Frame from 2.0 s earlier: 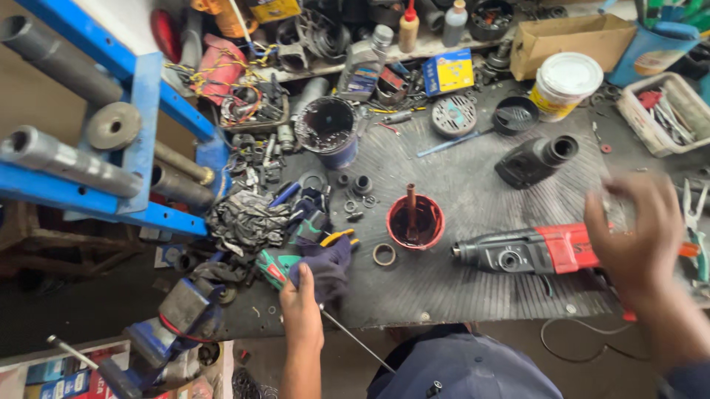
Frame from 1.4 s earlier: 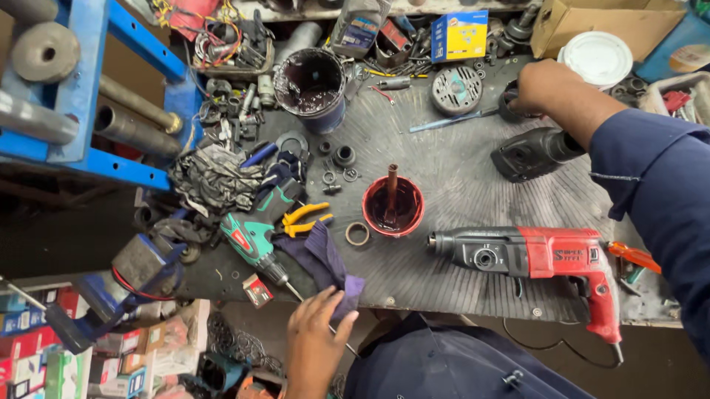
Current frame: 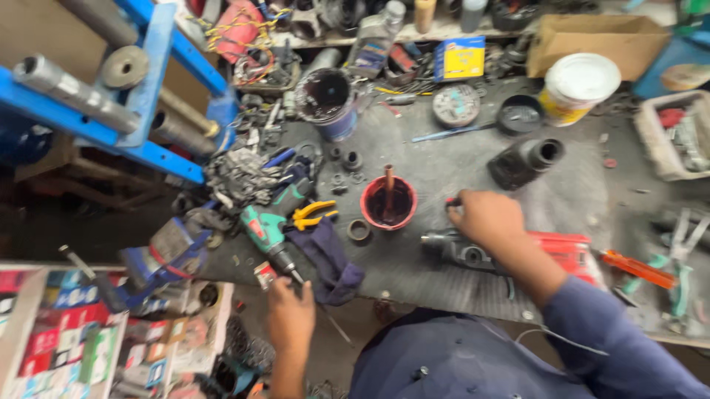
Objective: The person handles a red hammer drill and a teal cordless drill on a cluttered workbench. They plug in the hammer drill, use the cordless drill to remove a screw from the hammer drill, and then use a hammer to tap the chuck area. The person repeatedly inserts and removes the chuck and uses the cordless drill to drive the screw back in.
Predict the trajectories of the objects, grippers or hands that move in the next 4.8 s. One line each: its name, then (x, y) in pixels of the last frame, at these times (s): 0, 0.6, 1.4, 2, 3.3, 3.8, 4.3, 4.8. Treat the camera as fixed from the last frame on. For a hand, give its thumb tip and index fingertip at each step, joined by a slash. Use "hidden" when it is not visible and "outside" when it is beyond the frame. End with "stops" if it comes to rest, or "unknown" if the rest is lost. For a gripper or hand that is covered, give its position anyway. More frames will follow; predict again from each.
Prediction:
teal cordless drill: (266, 229) (250, 223) (178, 284) (303, 289) (327, 236) (330, 245) (321, 239) (313, 230)
red hammer drill: (544, 252) (519, 256) (507, 255) (506, 256) stops
left hand: (310, 282)/(287, 278) (287, 255)/(287, 260) (241, 294)/(256, 290) (434, 285)/(404, 273) (450, 249)/(427, 236) (446, 249)/(422, 237) (432, 246)/(412, 234) (421, 240)/(403, 229)
right hand: (449, 210)/(463, 203) (567, 290)/(615, 267) (560, 293)/(603, 256) stops

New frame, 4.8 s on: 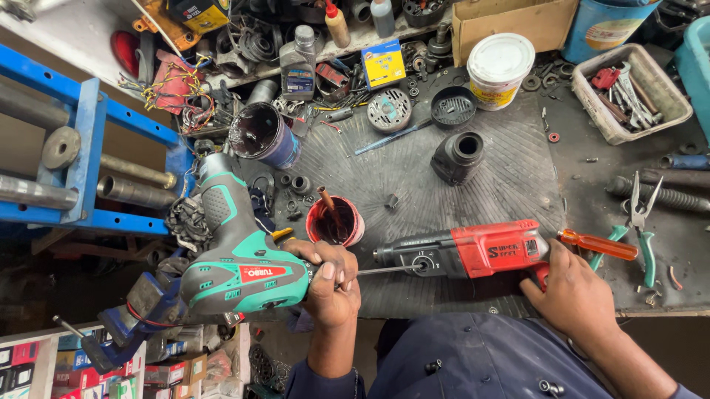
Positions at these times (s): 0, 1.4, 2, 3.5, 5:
teal cordless drill: (244, 269) (224, 278) (221, 299) (285, 332) (238, 244)
red hammer drill: (467, 250) (470, 251) (471, 252) (469, 251) (449, 253)
left hand: (330, 266)/(312, 258) (299, 268)/(287, 261) (303, 290)/(289, 280) (382, 312)/(354, 300) (262, 287)/(250, 274)
right hand: (524, 279)/(557, 239) (521, 282)/(556, 241) (523, 283)/(557, 240) (522, 283)/(555, 242) (358, 261)/(393, 242)

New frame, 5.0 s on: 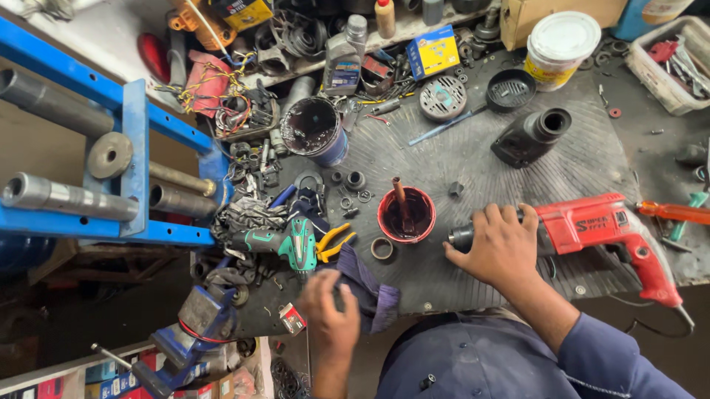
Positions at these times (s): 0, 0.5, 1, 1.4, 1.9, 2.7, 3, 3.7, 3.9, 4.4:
left hand: (344, 285)/(333, 271) (435, 286)/(432, 262) (455, 246)/(447, 237) (458, 247)/(451, 239) (455, 250)/(446, 236) (456, 265)/(444, 229) (455, 265)/(447, 232) stops
right hand: (445, 247)/(481, 225) (447, 254)/(475, 221) (535, 253)/(568, 197) (534, 265)/(568, 198) (598, 256)/(641, 201) (609, 257)/(645, 222) (607, 258)/(645, 218) (607, 257)/(644, 215) stops

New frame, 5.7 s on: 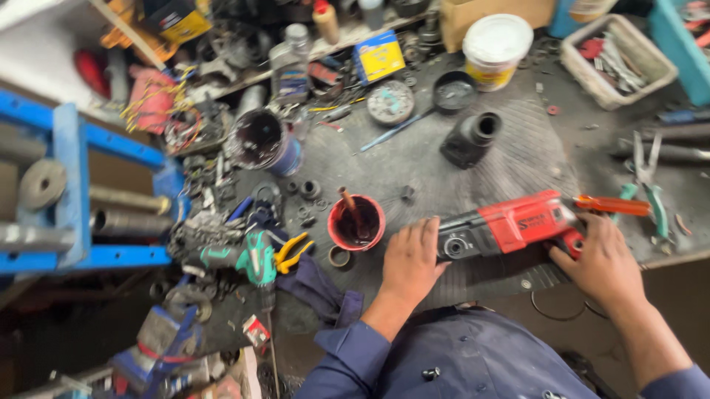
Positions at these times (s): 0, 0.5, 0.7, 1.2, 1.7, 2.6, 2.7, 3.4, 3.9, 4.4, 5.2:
teal cordless drill: (255, 258) (255, 258) (255, 258) (233, 265) (239, 358) (315, 340) (316, 337) (324, 305) (324, 302) (321, 307) (316, 293)
red hammer drill: (499, 227) (506, 229) (495, 233) (504, 251) (588, 296) (513, 252) (512, 251) (521, 250) stops
left hand: (448, 265)/(436, 216) (335, 299)/(325, 280) (240, 284)/(230, 255) (204, 286)/(206, 251) (239, 337)/(206, 318) (340, 365)/(325, 342) (342, 360)/(329, 339) (355, 318)/(311, 316) (349, 308)/(295, 307) (346, 311)/(295, 310) (341, 299)/(287, 297)
right hand: (548, 248)/(582, 207) (529, 246)/(555, 209) (491, 268)/(491, 210) (517, 272)/(491, 220) (610, 350)/(575, 253) (531, 274)/(496, 223) (529, 273)/(497, 221) (536, 271)/(496, 221) (535, 270)/(494, 220) (533, 269)/(494, 221) (531, 275)/(494, 220)

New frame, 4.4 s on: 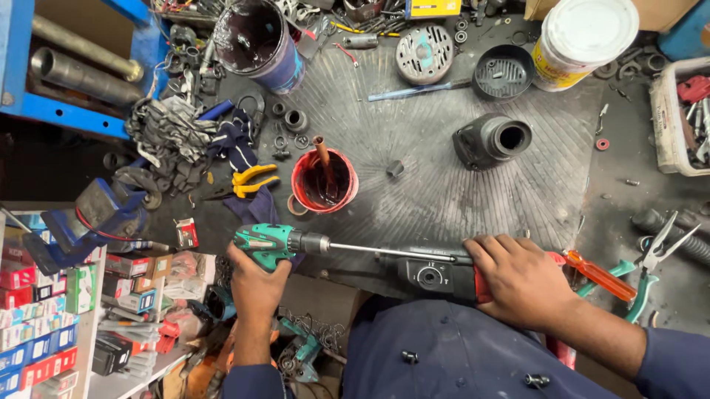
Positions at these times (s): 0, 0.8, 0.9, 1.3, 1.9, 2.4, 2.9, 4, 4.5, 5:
teal cordless drill: (266, 243) (263, 231) (264, 231) (254, 237) (238, 238) (240, 240) (247, 242) (241, 256) (241, 260) (235, 261)
red hammer drill: (477, 277) (476, 279) (476, 279) (485, 276) (495, 292) (485, 292) (475, 274) (460, 298) (458, 295) (455, 291)
left hand: (285, 259)/(234, 238) (283, 247)/(229, 224) (284, 246)/(232, 223) (280, 249)/(226, 226) (260, 255)/(213, 226) (262, 258)/(218, 226) (272, 258)/(222, 236) (263, 277)/(209, 244) (267, 280)/(209, 250) (261, 279)/(200, 253)
right hand: (478, 304)/(467, 240) (472, 310)/(465, 241) (473, 310)/(466, 241) (493, 323)/(547, 276) (578, 381)/(609, 333) (579, 293)/(607, 291) (477, 302)/(497, 252) (425, 316)/(463, 270) (428, 317)/(451, 263) (427, 316)/(450, 263)

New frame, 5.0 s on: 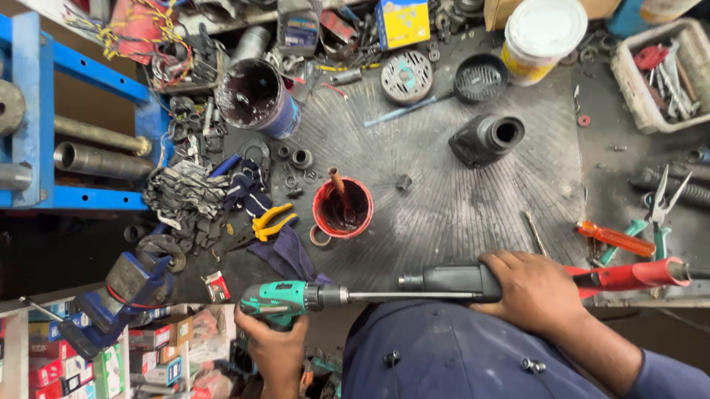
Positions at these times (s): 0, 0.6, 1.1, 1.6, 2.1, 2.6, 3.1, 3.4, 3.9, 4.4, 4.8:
teal cordless drill: (276, 300) (279, 290) (278, 287) (280, 283) (279, 278) (273, 284) (271, 286) (270, 288) (268, 294) (280, 287) (280, 290)
left hand: (304, 313)/(241, 301) (302, 302)/(249, 288) (303, 300)/(249, 285) (308, 298)/(253, 278) (305, 299)/(256, 270) (301, 303)/(249, 275) (285, 303)/(242, 278) (273, 308)/(251, 279) (297, 308)/(240, 291) (303, 303)/(255, 286) (304, 305)/(255, 288)
right hand: (473, 311)/(481, 256) (472, 310)/(484, 258) (472, 309)/(483, 255) (479, 314)/(475, 243) (474, 311)/(482, 254) (462, 311)/(477, 264) stops

